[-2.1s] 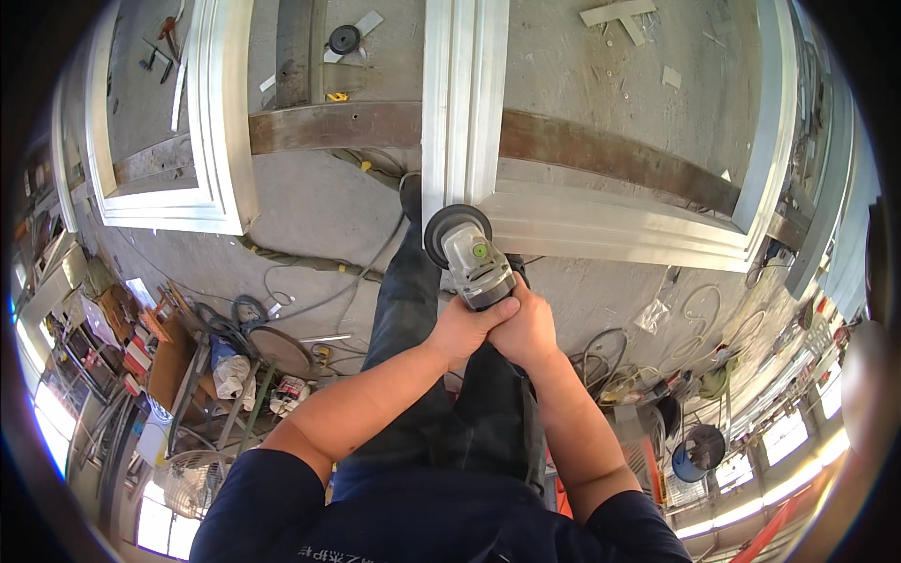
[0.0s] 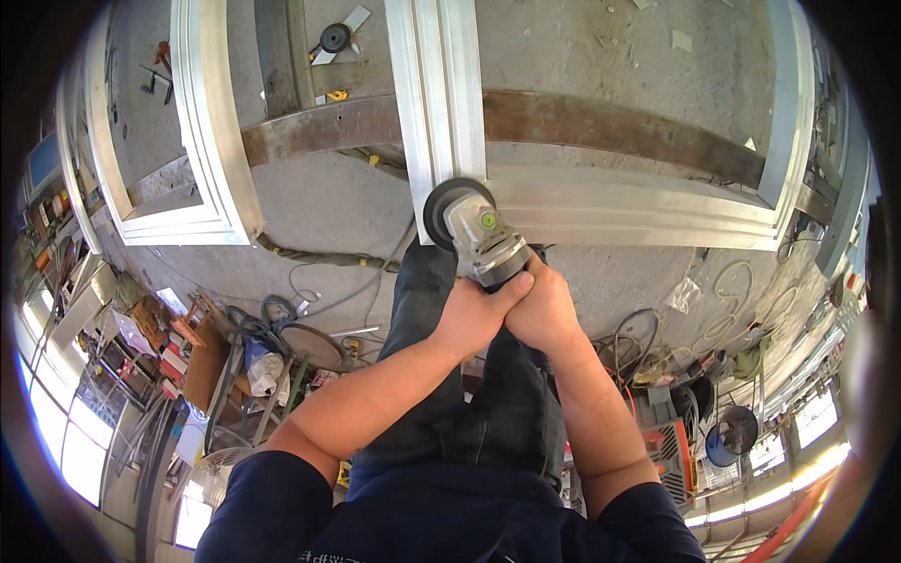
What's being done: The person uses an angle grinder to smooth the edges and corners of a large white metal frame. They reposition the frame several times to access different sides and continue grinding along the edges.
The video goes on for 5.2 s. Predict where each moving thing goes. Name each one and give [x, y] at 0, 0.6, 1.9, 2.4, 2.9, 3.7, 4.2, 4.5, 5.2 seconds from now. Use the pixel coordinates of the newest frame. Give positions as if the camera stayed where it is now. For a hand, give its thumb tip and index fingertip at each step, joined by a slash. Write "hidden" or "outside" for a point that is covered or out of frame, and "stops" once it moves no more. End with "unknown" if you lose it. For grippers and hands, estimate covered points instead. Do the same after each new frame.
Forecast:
angle grinder: [496, 258] [495, 257] [487, 266] [485, 266] [557, 278] [561, 234] stops
left hand: [530, 275]/[519, 264] [526, 278]/[516, 265] [519, 284]/[510, 279] [519, 283]/[513, 276] [576, 313]/[584, 280] [567, 282]/[587, 238] [567, 284]/[584, 239] stops
right hand: [500, 286]/[511, 259] [496, 285]/[509, 262] [492, 294]/[503, 271] [491, 294]/[505, 273] [549, 313]/[577, 281] [556, 276]/[589, 229] [552, 275]/[583, 229] stops

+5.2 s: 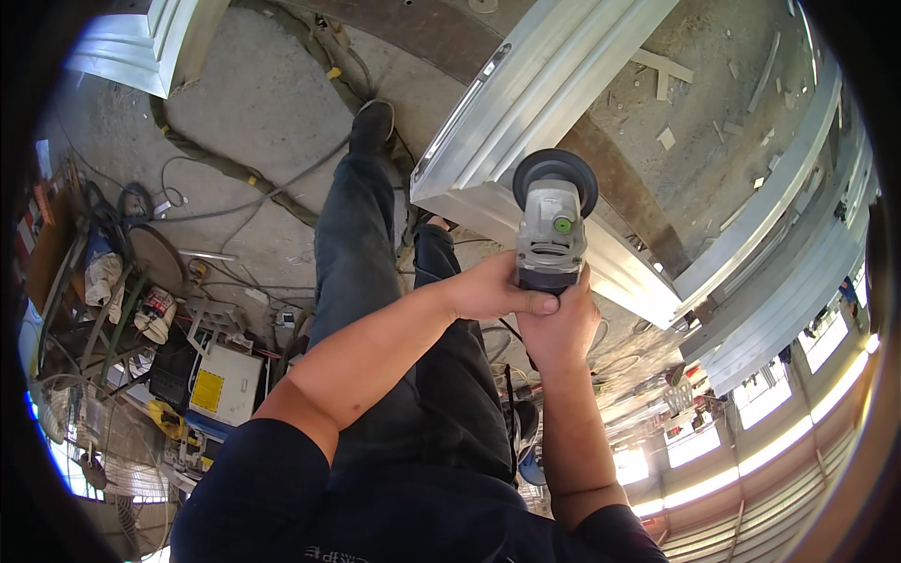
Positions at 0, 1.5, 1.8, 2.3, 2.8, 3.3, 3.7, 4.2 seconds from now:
angle grinder: [550, 262] [526, 324] [492, 374] [381, 357] [320, 318] [305, 283] [303, 291] [306, 274]
large white metal frame: [549, 79] [549, 79] [549, 79] [549, 79] [549, 79] [549, 79] [607, 22] [655, 66]
left hand: [553, 311]/[568, 271] [529, 375]/[495, 316] [452, 435]/[480, 351] [289, 384]/[304, 327] [207, 293]/[222, 259] [361, 102]/[451, 53] [500, 27]/[553, 80] [549, 56]/[597, 113]
right hand: [519, 289]/[567, 255] [492, 340]/[511, 315] [486, 373]/[482, 349] [398, 354]/[388, 334] [348, 334]/[347, 309] [323, 286]/[314, 263] [312, 289]/[306, 274] [318, 275]/[317, 252]

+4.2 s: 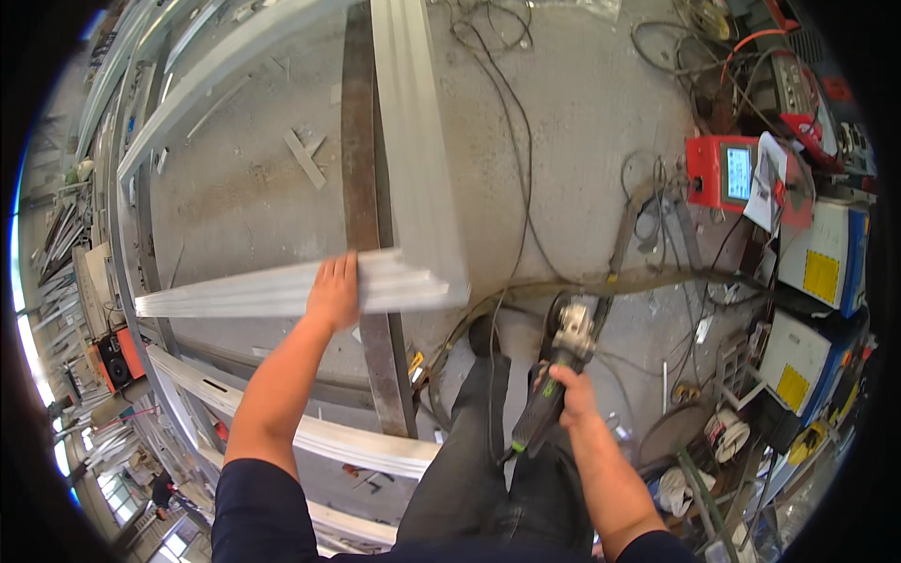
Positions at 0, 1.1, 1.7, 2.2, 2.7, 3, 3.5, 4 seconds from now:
angle grinder: [558, 374] [517, 314] [504, 322] [541, 304] [498, 318] [493, 314] stops
large white metal frame: [298, 289] [299, 275] [290, 273] [286, 269] [287, 271] [290, 268] [284, 270] [282, 270]
left hand: [353, 302]/[350, 252] [326, 221]/[315, 222] [327, 216]/[321, 224] [327, 213]/[322, 227] [328, 222]/[323, 230] stops
right hand: [553, 369]/[545, 365] [509, 299]/[508, 303] [496, 307]/[492, 307] [536, 283]/[528, 293] [493, 298]/[491, 302] [484, 300]/[482, 305] [479, 302]/[480, 298] [480, 308]/[481, 301]

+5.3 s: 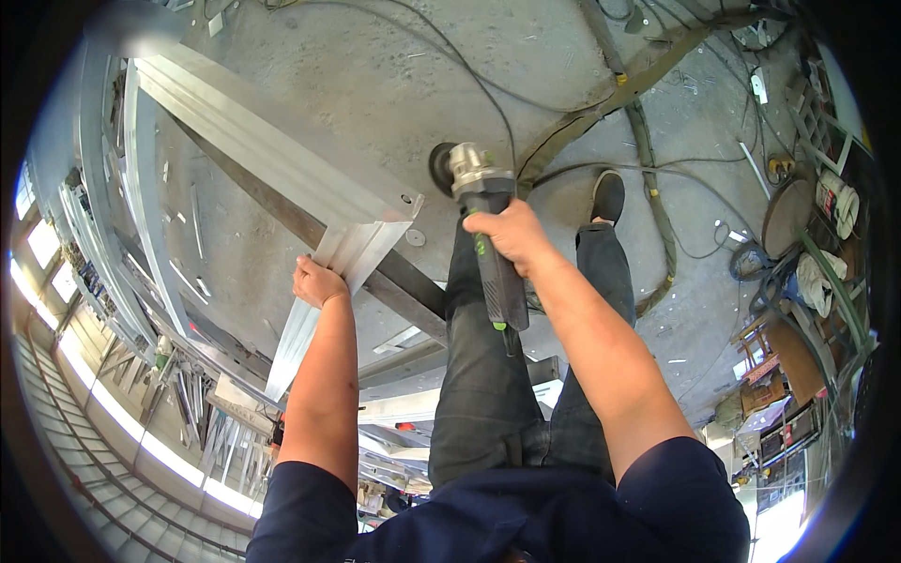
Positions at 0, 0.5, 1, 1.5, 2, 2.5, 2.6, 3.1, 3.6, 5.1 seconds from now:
right hand: [470, 223]/[475, 216] [461, 226]/[465, 222] [463, 227]/[469, 217] [462, 226]/[471, 216] [461, 228]/[476, 215] [459, 231]/[470, 216] [460, 232]/[471, 218] [460, 234]/[471, 223] [461, 236]/[472, 221] [461, 246]/[466, 227]

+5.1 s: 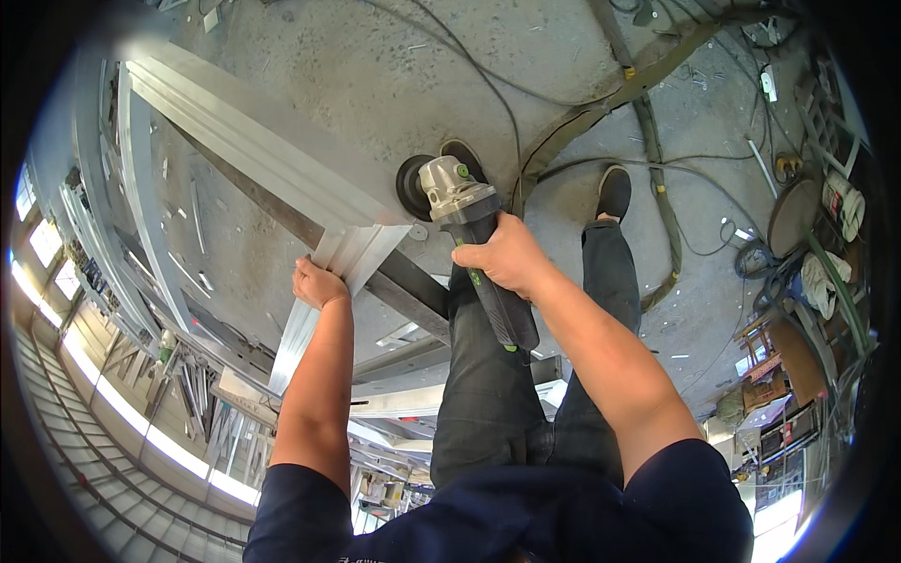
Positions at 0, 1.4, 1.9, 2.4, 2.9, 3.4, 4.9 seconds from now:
angle grinder: [474, 239] [466, 226] [485, 220] [474, 224] [473, 224] [473, 229] [482, 222]
right hand: [459, 252]/[464, 232] [453, 247]/[461, 227] [464, 227]/[472, 215] [455, 232]/[462, 215] [458, 236]/[469, 219] [458, 236]/[472, 217] [465, 232]/[472, 216]

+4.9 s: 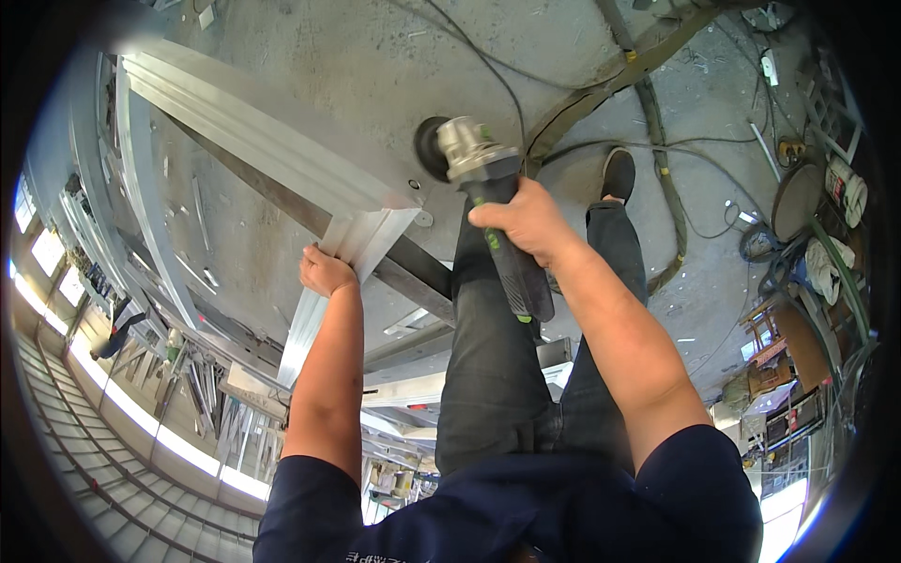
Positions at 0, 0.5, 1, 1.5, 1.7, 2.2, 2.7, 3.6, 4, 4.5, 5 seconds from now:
angle grinder: [494, 203] [593, 222] [529, 127] [366, 144] [357, 146] [338, 139] [330, 129] stops
large white metal frame: [310, 308] [296, 316] [232, 250] [251, 177] stops
left hand: [308, 246]/[318, 245] [363, 283]/[321, 235] [297, 214]/[244, 174] [345, 196]/[343, 183] [351, 219]/[332, 173] [332, 215]/[307, 161] [316, 208]/[295, 154] [332, 204]/[305, 171] [335, 193]/[311, 167] [337, 190]/[314, 161] [336, 188]/[316, 161]
right hand: [477, 213]/[484, 197] [590, 190]/[579, 196] [522, 83]/[504, 100] [360, 122]/[357, 131] [344, 134]/[349, 137] [319, 134]/[331, 130] [305, 131]/[321, 123] [308, 138]/[331, 130] [308, 139]/[328, 127] stops

